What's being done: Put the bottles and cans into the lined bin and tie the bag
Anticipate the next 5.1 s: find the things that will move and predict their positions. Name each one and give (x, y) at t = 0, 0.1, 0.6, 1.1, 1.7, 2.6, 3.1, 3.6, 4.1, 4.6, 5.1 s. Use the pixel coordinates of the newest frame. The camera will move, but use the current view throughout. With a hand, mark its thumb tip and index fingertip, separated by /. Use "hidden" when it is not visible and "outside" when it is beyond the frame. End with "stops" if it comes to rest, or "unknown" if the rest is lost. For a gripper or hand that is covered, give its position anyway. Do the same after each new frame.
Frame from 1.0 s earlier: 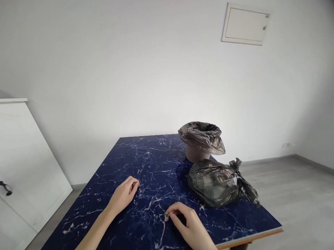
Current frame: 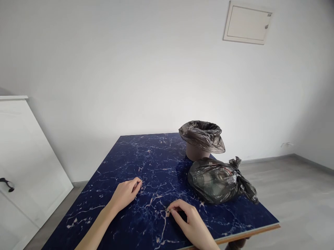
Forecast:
black plastic garbage bag: (216, 181) (216, 181) (216, 181) (216, 181) (216, 181) (204, 178) (172, 172) (171, 170) (173, 173) stops
left hand: (141, 183)/(141, 187) (141, 183)/(141, 188) (141, 183)/(140, 189) (141, 184)/(140, 190) (140, 187)/(142, 190) (142, 215)/(143, 197) (142, 215)/(143, 198) (142, 215)/(144, 198) (142, 214)/(144, 198) (142, 213)/(144, 197) (152, 173)/(157, 162)
right hand: (172, 208)/(168, 213) (172, 208)/(168, 213) (172, 208)/(169, 213) (172, 209)/(168, 214) (188, 206)/(183, 207) (236, 185)/(232, 182) (194, 201)/(191, 199) (174, 186)/(175, 175) (171, 202)/(170, 204) (172, 206)/(170, 212) (172, 206)/(170, 212)

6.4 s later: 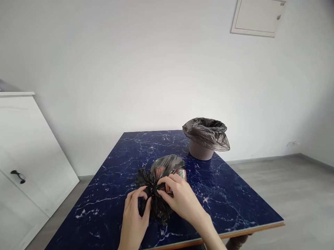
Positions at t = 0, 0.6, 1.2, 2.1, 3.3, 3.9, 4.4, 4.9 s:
black plastic garbage bag: (164, 181) (162, 183) (165, 183) (166, 187) (171, 204) (163, 199) (168, 202) (172, 201)
orange soda can: hidden hidden hidden hidden (159, 210) (159, 210) (159, 210) (167, 201)
left hand: (149, 198)/(146, 188) (145, 198)/(143, 189) (145, 199)/(144, 191) (130, 195)/(126, 191) unknown
right hand: (162, 190)/(159, 186) (166, 182)/(166, 185) (160, 194)/(163, 194) (201, 179)/(206, 171) (209, 185)/(208, 182) (189, 189)/(186, 179) (196, 202)/(194, 191) (181, 177)/(174, 172)

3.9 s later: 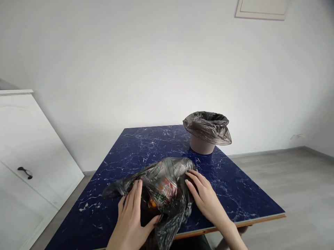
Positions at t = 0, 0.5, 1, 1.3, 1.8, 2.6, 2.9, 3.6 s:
black plastic garbage bag: (163, 193) (167, 196) (171, 196) (170, 196) (164, 195) (165, 195) (162, 193) (168, 192)
orange soda can: (153, 202) (153, 202) (164, 196) (157, 185) (104, 176) (99, 179) (98, 176) (100, 175)
left hand: (153, 211)/(140, 182) (151, 210)/(150, 185) (161, 202)/(161, 172) (153, 194)/(154, 166) (109, 178)/(89, 168) (99, 175)/(94, 173) (104, 170)/(96, 155) (151, 190)/(157, 181)
right hand: (188, 184)/(186, 174) (195, 196)/(194, 186) (180, 172)/(173, 167) (181, 176)/(178, 167) (184, 176)/(181, 167) (185, 177)/(181, 167) (184, 178)/(184, 167) (208, 182)/(207, 179)

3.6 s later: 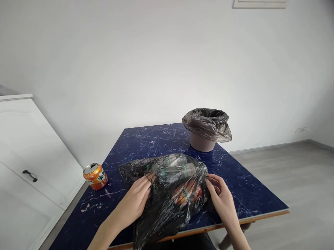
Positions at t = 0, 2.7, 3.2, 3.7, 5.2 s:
black plastic garbage bag: (167, 192) (168, 194) (169, 195) (169, 194) (164, 200)
orange soda can: (188, 194) (188, 194) (189, 201) (189, 207) hidden
right hand: (207, 180)/(207, 176) (204, 181)/(208, 181) (203, 183)/(205, 182) (202, 185)/(206, 178) (211, 182)/(212, 180)

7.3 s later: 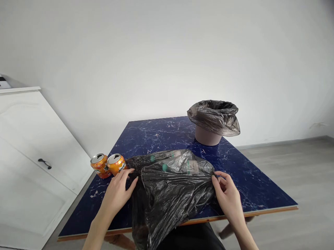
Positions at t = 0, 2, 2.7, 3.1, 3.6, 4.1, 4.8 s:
black plastic garbage bag: (168, 189) (171, 186) (172, 185) (177, 188) (175, 190) (170, 189) (171, 191)
clear plastic bottle with teal cap: (182, 167) hidden (183, 169) (175, 169) (136, 162) (93, 136) (116, 142)
right hand: (213, 176)/(214, 174) (213, 175)/(214, 174) (216, 174)/(217, 172) (226, 172)/(227, 171) (227, 173)/(228, 171) (228, 173)/(228, 171) (225, 173)/(225, 172)

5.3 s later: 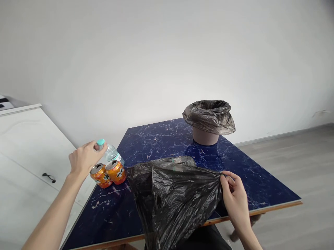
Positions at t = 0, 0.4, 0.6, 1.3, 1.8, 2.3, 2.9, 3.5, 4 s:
black plastic garbage bag: (170, 197) (172, 197) (172, 197) (175, 196) (175, 193) (177, 190) (181, 193) (185, 198) (187, 199)
clear plastic bottle with teal cap: (173, 164) (173, 164) (173, 164) (173, 164) (173, 164) (174, 164) (165, 167) (148, 173) (136, 173)
left hand: (106, 145)/(97, 153) (101, 152)/(94, 162) (123, 177)/(118, 190) (156, 182)/(167, 170) (165, 174)/(164, 158) (162, 168)/(160, 158) (154, 170)/(148, 161) (141, 177)/(138, 164) (129, 177)/(127, 165)
right hand: (221, 175)/(222, 173) (222, 175)/(222, 173) (221, 175)/(222, 173) (221, 175)/(222, 174) (221, 175)/(221, 174) (222, 174)/(223, 174) (230, 175)/(231, 172) (233, 174)/(235, 174) (235, 175)/(237, 174)

